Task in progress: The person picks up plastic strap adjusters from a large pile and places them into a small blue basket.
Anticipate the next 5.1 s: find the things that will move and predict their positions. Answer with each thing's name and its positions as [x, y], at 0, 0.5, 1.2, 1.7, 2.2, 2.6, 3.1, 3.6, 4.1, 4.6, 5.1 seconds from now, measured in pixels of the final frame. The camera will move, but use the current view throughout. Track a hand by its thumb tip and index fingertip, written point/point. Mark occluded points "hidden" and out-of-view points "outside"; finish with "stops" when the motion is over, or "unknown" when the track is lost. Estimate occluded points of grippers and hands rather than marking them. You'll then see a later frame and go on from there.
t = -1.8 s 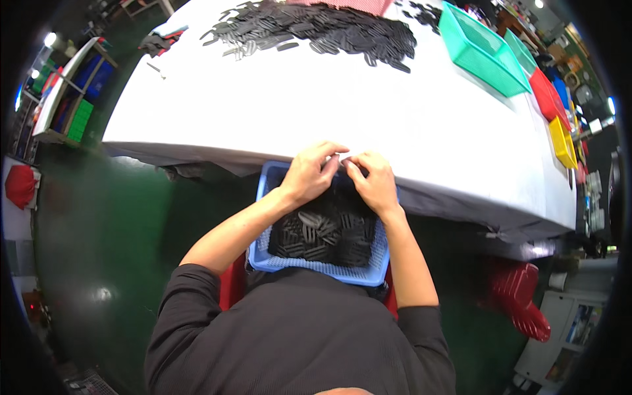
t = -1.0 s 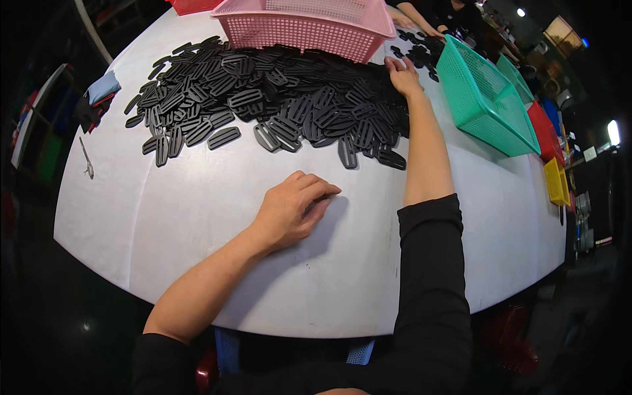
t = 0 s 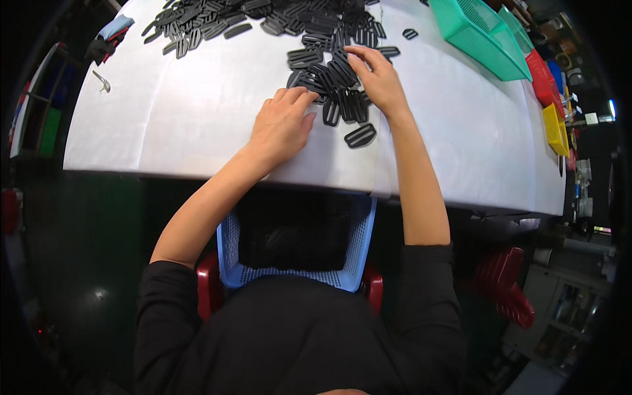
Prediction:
black plastic strap adjuster: hidden hidden [330, 115] [323, 154] [323, 154] [323, 154] [323, 154] [323, 154] hidden hidden hidden
black plastic strap adjuster: hidden hidden [284, 112] [285, 147] [285, 147] [285, 147] [285, 147] hidden hidden hidden hidden
black plastic strap adjuster: hidden hidden [310, 103] [310, 103] [307, 102] [306, 139] [306, 139] [306, 139] hidden hidden hidden
black plastic strap adjuster: hidden hidden hidden [368, 143] [353, 143] [350, 152] [350, 152] [350, 152] hidden hidden hidden
black plastic strap adjuster: hidden hidden hidden [357, 114] [357, 114] [360, 114] [350, 141] [345, 142] hidden hidden hidden
black plastic strap adjuster: hidden [362, 98] [362, 98] [362, 98] [362, 98] [362, 98] [363, 100] [350, 128] hidden hidden hidden
black plastic strap adjuster: hidden hidden hidden hidden hidden hidden hidden [295, 83] [295, 83] [298, 87] [287, 151]
black plastic strap adjuster: hidden hidden hidden hidden hidden hidden hidden [330, 87] [330, 87] [336, 89] [332, 141]
left hand: [311, 117]/[315, 97] [317, 137]/[322, 113] [284, 120]/[290, 101] [305, 128]/[298, 111] [301, 107]/[301, 97] [298, 95]/[311, 79] [306, 103]/[314, 90] [299, 126]/[305, 115] [296, 145]/[298, 133] [288, 100]/[293, 86] [261, 94]/[265, 76]
right hand: [349, 60]/[347, 52] [343, 142]/[353, 125] [332, 126]/[344, 113] [357, 149]/[358, 133] [359, 147]/[365, 138] [358, 126]/[364, 111] [372, 109]/[366, 91] [349, 141]/[350, 128] [328, 161]/[330, 147] [348, 95]/[348, 93] [320, 89]/[327, 86]

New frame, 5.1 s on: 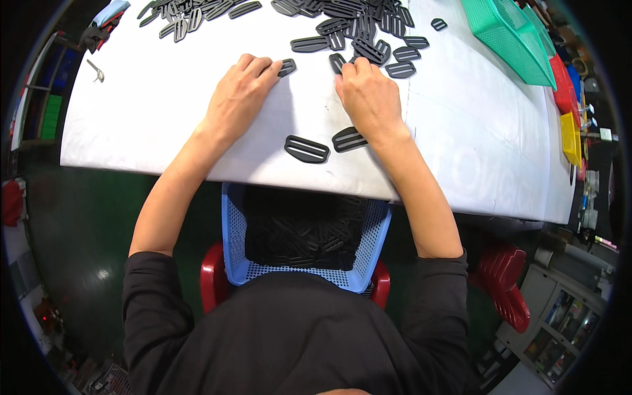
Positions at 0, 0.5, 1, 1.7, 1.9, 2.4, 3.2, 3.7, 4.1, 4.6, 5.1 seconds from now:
black plastic strap adjuster: [283, 68] [290, 87] [305, 126] [302, 134] [302, 134] [302, 134] [302, 134] [302, 134] [302, 134] [302, 134] hidden
black plastic strap adjuster: [338, 63] [335, 148] [335, 148] [335, 148] [335, 148] [335, 148] [335, 148] [335, 148] [335, 148] [335, 148] hidden
black plastic strap adjuster: hidden [364, 71] [363, 89] [361, 123] [361, 123] [361, 123] [361, 123] [361, 123] [361, 123] [361, 123] hidden
black plastic strap adjuster: hidden hidden hidden [350, 96] [362, 100] [362, 100] [362, 100] [362, 100] [362, 100] [362, 100] hidden
black plastic strap adjuster: hidden hidden hidden hidden [369, 44] [343, 104] [343, 104] [343, 104] [343, 104] [343, 104] hidden
black plastic strap adjuster: hidden hidden hidden hidden hidden hidden [407, 81] [388, 105] [388, 105] [388, 105] hidden
left hand: [274, 80]/[280, 60] [299, 93]/[288, 67] [293, 108]/[302, 96] [307, 80]/[311, 72] [333, 36]/[335, 21] [313, 57]/[317, 48] [354, 69]/[355, 53] [399, 60]/[401, 52] [395, 53]/[395, 48] [334, 53]/[342, 39] [320, 143]/[326, 126]
right hand: [341, 78]/[349, 75] [361, 85]/[368, 76] [379, 86]/[375, 79] [359, 92]/[362, 82] [356, 51]/[374, 49] [369, 66]/[377, 67] [410, 88]/[413, 73] [423, 51]/[421, 40] [420, 54]/[416, 46] [373, 64]/[377, 56] [341, 144]/[342, 139]

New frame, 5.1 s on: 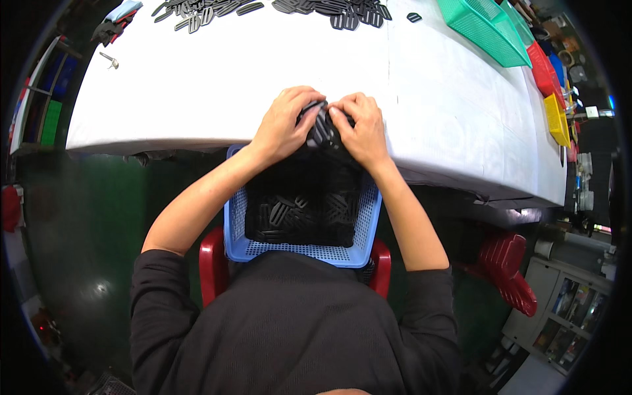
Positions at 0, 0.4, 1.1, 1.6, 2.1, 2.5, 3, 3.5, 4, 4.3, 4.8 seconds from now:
black plastic strap adjuster: hidden hidden hidden hidden [292, 95] [288, 103] [282, 114] [282, 114] [282, 114] [282, 114] hidden
black plastic strap adjuster: hidden hidden hidden hidden [335, 106] [345, 98] [334, 109] [324, 121] [324, 121] [324, 121] [327, 135]
black plastic strap adjuster: hidden hidden hidden hidden [311, 91] [311, 91] [311, 85] [313, 102] [313, 102] [313, 102] [324, 119]
black plastic strap adjuster: hidden hidden hidden hidden [290, 69] [290, 69] [290, 69] [293, 61] [288, 64] [299, 96] hidden
black plastic strap adjuster: hidden hidden hidden hidden [339, 85] [339, 85] [339, 85] [339, 85] [337, 85] [331, 91] [322, 104]
left hand: [315, 111]/[320, 97] [300, 87]/[311, 81] [311, 44]/[317, 32] [304, 102]/[316, 79] [297, 120]/[297, 97] [286, 106]/[285, 84] [282, 80]/[279, 63] [283, 74]/[283, 57] [287, 72]/[287, 56] [287, 86]/[293, 78] [311, 128]/[315, 108]
right hand: [333, 113]/[334, 110] [375, 83]/[376, 75] [353, 2]/[350, 5] [329, 67]/[325, 61] [328, 121]/[339, 101] [352, 110]/[351, 101] [315, 99]/[322, 89] [361, 116]/[368, 99] [353, 100]/[353, 87] [341, 96]/[342, 85] [338, 128]/[339, 113]

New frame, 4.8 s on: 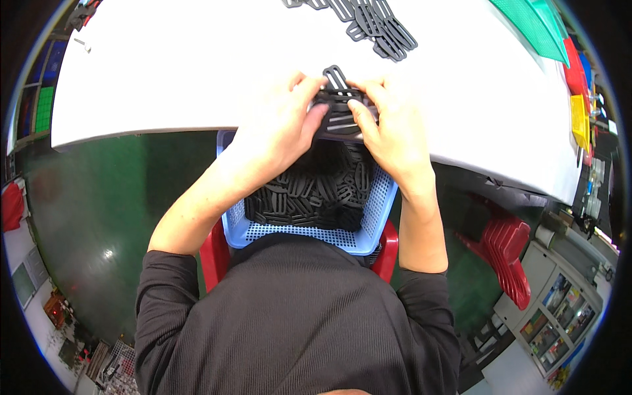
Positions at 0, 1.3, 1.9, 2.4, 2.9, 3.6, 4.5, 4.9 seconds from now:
black plastic strap adjuster: hidden [381, 68] [390, 90] [391, 93] stops
black plastic strap adjuster: hidden [384, 42] [384, 42] [393, 39] [391, 71] stops
black plastic strap adjuster: hidden [363, 30] [370, 30] [303, 71] stops
black plastic strap adjuster: hidden [384, 10] [384, 10] [384, 10] [384, 10] [384, 10] outside [336, 9]
left hand: [319, 107]/[326, 81] [336, 30]/[348, 17] [364, 37]/[367, 19] [336, 34]/[344, 18] [334, 15]/[336, 1] [371, 13]/outside [348, 12]/[352, 6] [350, 7]/outside
right hand: [354, 106]/[355, 87] [385, 75]/[393, 57] [400, 85]/[399, 74] [390, 57]/[401, 48] [407, 34]/[418, 26] [392, 21]/[396, 8] [400, 1]/outside outside

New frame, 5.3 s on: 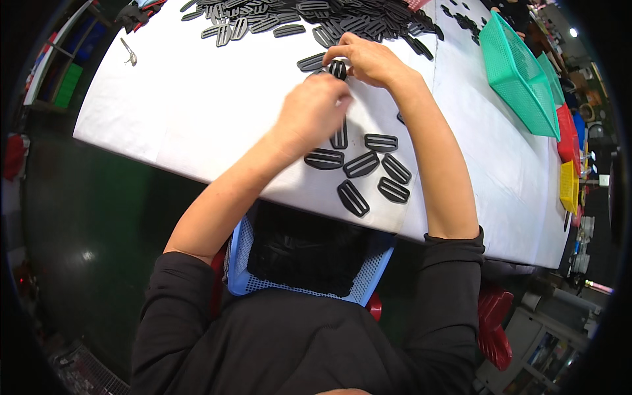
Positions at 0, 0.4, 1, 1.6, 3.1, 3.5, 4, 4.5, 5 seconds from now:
black plastic strap adjuster: [410, 123] [410, 123] [424, 136] [437, 148] hidden hidden hidden hidden hidden
left hand: [350, 102]/[345, 97] [321, 88]/[304, 75] [294, 102]/[302, 88] [324, 80]/[319, 67] [367, 91]/[369, 87] [385, 93]/[388, 88] [377, 67]/[383, 51] [343, 131]/[357, 112] [322, 153]/[322, 130]
right hand: [355, 70]/[331, 62] [392, 95]/[379, 85] [347, 100]/[335, 84] [427, 123]/[431, 108] [420, 92]/[422, 82] [424, 14]/[426, 10] [394, 29]/[392, 25] [377, 101]/[369, 97] [353, 175]/[359, 151]

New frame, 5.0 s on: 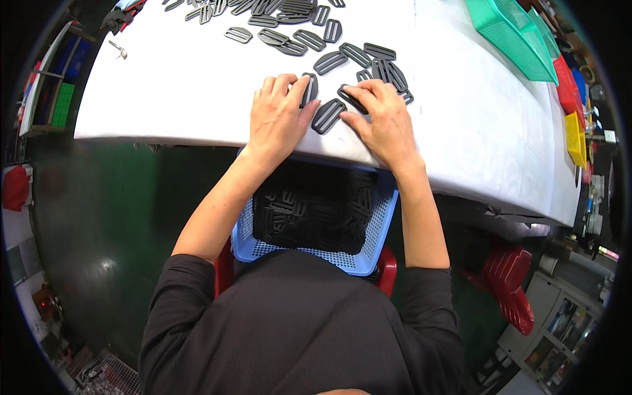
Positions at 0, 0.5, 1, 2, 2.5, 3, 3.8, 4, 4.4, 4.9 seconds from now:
black plastic strap adjuster: [308, 89] [308, 89] [304, 98] [297, 118] [297, 118] [297, 118] [297, 118] [297, 118] [297, 118] hidden
black plastic strap adjuster: hidden hidden [354, 97] [355, 117] [355, 117] [355, 117] [347, 113] [340, 113] [354, 130] [351, 147]
black plastic strap adjuster: hidden hidden hidden [295, 63] [298, 87] [287, 87] [287, 87] [287, 87] [297, 87] hidden
black plastic strap adjuster: hidden hidden hidden [312, 41] [321, 65] [321, 66] [321, 66] [321, 66] [321, 66] hidden
left hand: [310, 101]/[307, 78] [298, 98]/[302, 84] [322, 74]/[329, 57] [292, 66]/[290, 51] [290, 86]/[279, 76] [264, 47]/[264, 37] [240, 59]/[235, 48] [254, 63]/[249, 50] [308, 76]/[319, 46] [339, 135]/[349, 105]
right hand: [344, 117]/[346, 93] [331, 115]/[332, 106] [362, 105]/[359, 93] [321, 49]/[327, 39] [320, 70]/[329, 52] [344, 40]/[344, 34] [332, 118]/[341, 103] [333, 121]/[340, 103] [348, 137]/[363, 109] [346, 163]/[356, 133]

